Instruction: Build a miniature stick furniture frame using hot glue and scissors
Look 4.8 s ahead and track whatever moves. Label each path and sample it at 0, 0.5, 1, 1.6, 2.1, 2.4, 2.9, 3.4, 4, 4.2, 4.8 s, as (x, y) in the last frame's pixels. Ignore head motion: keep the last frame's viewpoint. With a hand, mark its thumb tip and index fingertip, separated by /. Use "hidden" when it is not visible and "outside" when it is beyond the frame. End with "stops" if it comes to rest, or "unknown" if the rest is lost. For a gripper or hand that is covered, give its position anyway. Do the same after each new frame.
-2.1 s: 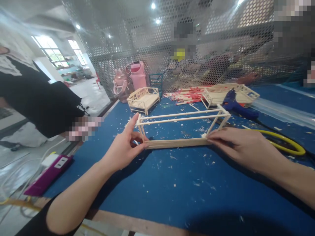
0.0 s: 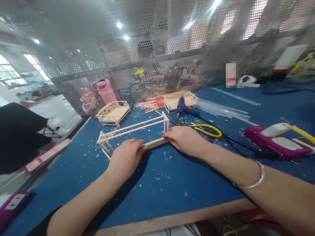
wooden stick frame with slatted panel: (135, 134) (135, 134) (134, 137) (135, 136) (136, 140) (137, 140) (137, 140) (137, 139) (138, 141) (137, 141) (132, 141)
blue hot glue gun: (185, 108) (185, 108) (185, 108) (183, 107) (227, 129) (196, 137) (191, 136) (191, 135) (188, 138) (157, 150) (142, 154)
long thin wooden stick: (154, 142) (144, 152) (101, 129) (101, 141) (105, 145) (107, 141) (107, 140) (107, 140) (107, 143) (106, 147) (106, 139)
left hand: (144, 146)/(145, 143) (131, 157)/(133, 159) (114, 142)/(113, 139) (114, 144)/(113, 139) (114, 147)/(117, 147) (117, 149)/(117, 146) (117, 148)/(118, 147) (119, 150)/(117, 146) (116, 148)/(118, 147) (115, 150)/(118, 149) (115, 152)/(117, 150)
right hand: (166, 138)/(165, 140) (172, 136)/(161, 137) (178, 130)/(171, 134) (183, 109)/(186, 106) (208, 138)/(215, 142) (189, 144)/(206, 163) (186, 142)/(205, 160) (189, 143)/(206, 160) (176, 147)/(189, 162) (151, 160)/(148, 156) (136, 164)/(134, 160)

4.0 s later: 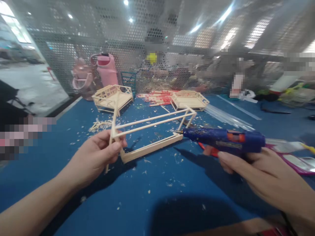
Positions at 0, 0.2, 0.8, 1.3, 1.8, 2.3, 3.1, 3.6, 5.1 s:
wooden stick frame with slatted panel: (154, 135) (156, 135) (153, 134) (154, 134) (156, 133) (156, 134) (154, 131) (149, 130) (155, 131)
blue hot glue gun: (226, 141) (186, 151) (159, 153) (160, 153) (162, 153) (172, 151) (207, 148) (199, 78) (191, 97)
long thin wooden stick: (112, 131) (112, 137) (113, 126) (114, 125) (114, 125) (114, 124) (110, 127) (102, 128) (118, 130)
left hand: (127, 140)/(125, 139) (127, 142)/(126, 141) (127, 146)/(125, 143) (125, 146)/(124, 144) (126, 145)/(124, 143) (126, 143)/(125, 142) (123, 138)/(123, 137) (117, 133)/(119, 131) (129, 145)/(128, 133)
right hand: (214, 150)/(222, 170) (181, 164)/(169, 156) (155, 165)/(146, 158) (154, 164)/(141, 154) (155, 165)/(144, 155) (165, 164)/(158, 163) (209, 160)/(198, 156) (200, 84)/(201, 76) (218, 119)/(214, 124)

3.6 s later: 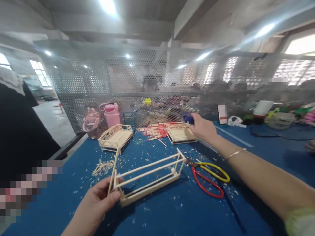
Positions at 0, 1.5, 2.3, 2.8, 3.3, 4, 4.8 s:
wooden stick frame with slatted panel: (150, 178) (156, 178) (161, 175) (160, 176) (155, 174) stops
blue hot glue gun: (188, 119) (186, 134) stops
long thin wooden stick: (111, 180) (123, 180) (156, 191) (155, 193) (157, 193) (153, 191) (154, 187)
left hand: (123, 187)/(124, 180) (133, 196)/(132, 181) (132, 204)/(136, 186) (134, 203)/(137, 187) (133, 196)/(136, 193) (133, 196)/(137, 192) (133, 194)/(135, 183)
right hand: (191, 125)/(190, 117) (204, 170)/(202, 172) (188, 188)/(180, 182) (184, 186)/(176, 185) (186, 177)/(177, 171) (179, 184)/(177, 185) (183, 181)/(175, 176)

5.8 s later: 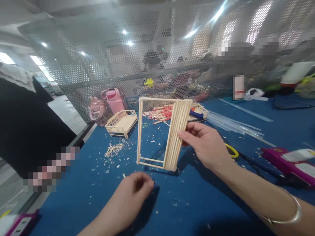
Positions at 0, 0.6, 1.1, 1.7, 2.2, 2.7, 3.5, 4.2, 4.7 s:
wooden stick frame with slatted panel: (164, 134) (162, 155) (161, 162) (161, 166) (166, 159) (167, 159) (154, 171) (152, 171) (171, 154)
left hand: (158, 181)/(153, 189) (171, 155)/(170, 148) (171, 158)/(175, 154) (172, 156)/(174, 152) (177, 171)/(179, 153) (178, 174)/(179, 152) (163, 154)/(166, 149) (162, 156)/(166, 150) (170, 161)/(169, 143)
right hand: (174, 132)/(176, 133) (178, 151)/(177, 152) (176, 156)/(175, 155) (169, 159)/(167, 155) (175, 152)/(174, 149) (175, 153)/(174, 150) (166, 169)/(160, 163) (164, 172)/(159, 169) (181, 144)/(179, 141)

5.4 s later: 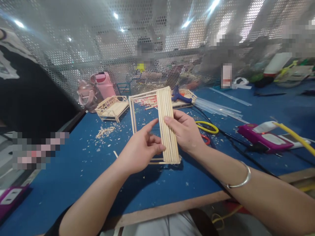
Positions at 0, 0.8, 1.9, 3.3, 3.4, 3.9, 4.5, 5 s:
wooden stick frame with slatted panel: (155, 126) (144, 131) (140, 136) (159, 128) (160, 128) (159, 129) (158, 131) (151, 141)
left hand: (165, 146)/(158, 119) (157, 133)/(160, 130) (148, 118)/(152, 117) (165, 149)/(162, 124) (166, 149)/(163, 124) (169, 152)/(164, 127) (168, 146)/(156, 121) (159, 130)/(157, 127)
right hand: (163, 117)/(164, 120) (154, 123)/(154, 128) (153, 131)/(151, 138) (167, 114)/(167, 120) (167, 114)/(167, 120) (167, 115)/(168, 122) (165, 115)/(167, 122) (157, 117)/(157, 127)

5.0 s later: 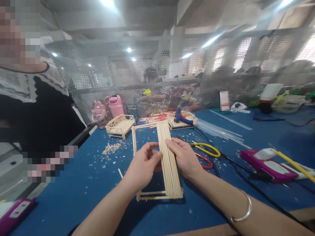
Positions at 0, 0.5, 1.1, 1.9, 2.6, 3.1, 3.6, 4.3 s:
wooden stick frame with slatted panel: (157, 161) (148, 149) (147, 149) (144, 149) (146, 150) (146, 150) (150, 148) (154, 147)
left hand: (165, 151)/(163, 147) (158, 145)/(158, 143) (155, 145)/(160, 148) (153, 144)/(159, 143) (157, 147)/(160, 144) (155, 143)/(159, 145) (162, 154)/(167, 149) (162, 155)/(168, 149)
right hand: (164, 140)/(163, 148) (160, 146)/(156, 149) (159, 153)/(153, 155) (161, 154)/(160, 159) (161, 150)/(159, 153) (161, 151)/(159, 158) (166, 139)/(166, 149) (162, 146)/(164, 151)

